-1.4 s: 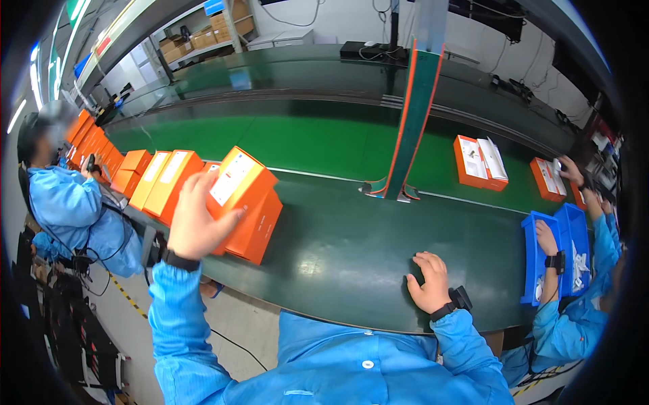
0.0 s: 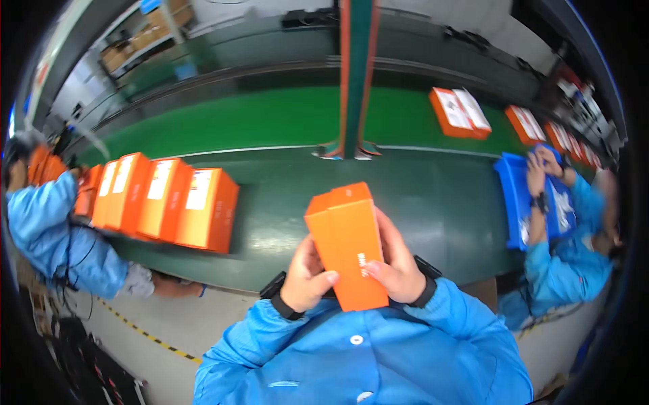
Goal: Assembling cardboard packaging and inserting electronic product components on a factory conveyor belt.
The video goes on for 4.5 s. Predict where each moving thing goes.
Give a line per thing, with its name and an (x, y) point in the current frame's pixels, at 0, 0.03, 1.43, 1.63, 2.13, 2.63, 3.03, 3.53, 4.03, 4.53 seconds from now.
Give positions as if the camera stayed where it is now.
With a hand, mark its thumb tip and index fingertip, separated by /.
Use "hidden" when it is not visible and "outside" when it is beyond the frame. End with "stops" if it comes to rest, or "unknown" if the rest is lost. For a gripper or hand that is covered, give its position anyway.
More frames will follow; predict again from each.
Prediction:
orange box base with white tray: (345, 248) (344, 247) (367, 237) (385, 236) (389, 226) (401, 104) (391, 106) (400, 106) stops
orange box lid: (349, 246) (349, 246) (410, 221) (415, 225) (420, 212) (431, 107) (416, 109) (437, 115) stops
white paper booklet: hidden hidden (423, 212) (424, 211) (424, 204) (431, 98) (416, 100) (428, 101) stops
closed orange box with label: (205, 209) (205, 209) (205, 209) (205, 209) (205, 209) (205, 209) (205, 209) (205, 209) (204, 201) (218, 197)
left hand: (337, 274)/(332, 227) (336, 274)/(331, 227) (347, 236)/(363, 227) (356, 233)/(368, 225) (366, 239)/(365, 227) (304, 280)/(299, 259) (307, 282)/(304, 262) (307, 268)/(307, 253) (233, 226)/(213, 201) (227, 223)/(205, 196)
right hand: (365, 264)/(372, 210) (367, 264)/(375, 209) (446, 228)/(445, 210) (429, 239)/(433, 221) (414, 242)/(432, 210) (420, 120)/(439, 103) (405, 115)/(423, 102) (387, 207)/(389, 187) (372, 236)/(373, 217) (371, 233)/(372, 214)

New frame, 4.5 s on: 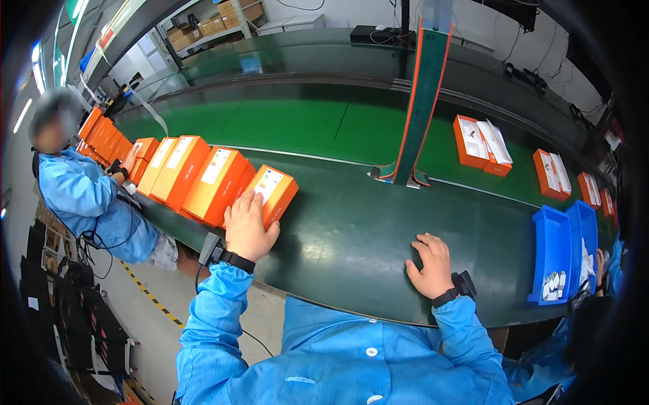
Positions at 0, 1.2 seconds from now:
closed orange box with label: (268, 196) (386, 280)
left hand: (271, 223)/(254, 193) (363, 300)/(366, 256)
right hand: (410, 263)/(415, 245) (379, 305)/(400, 250)

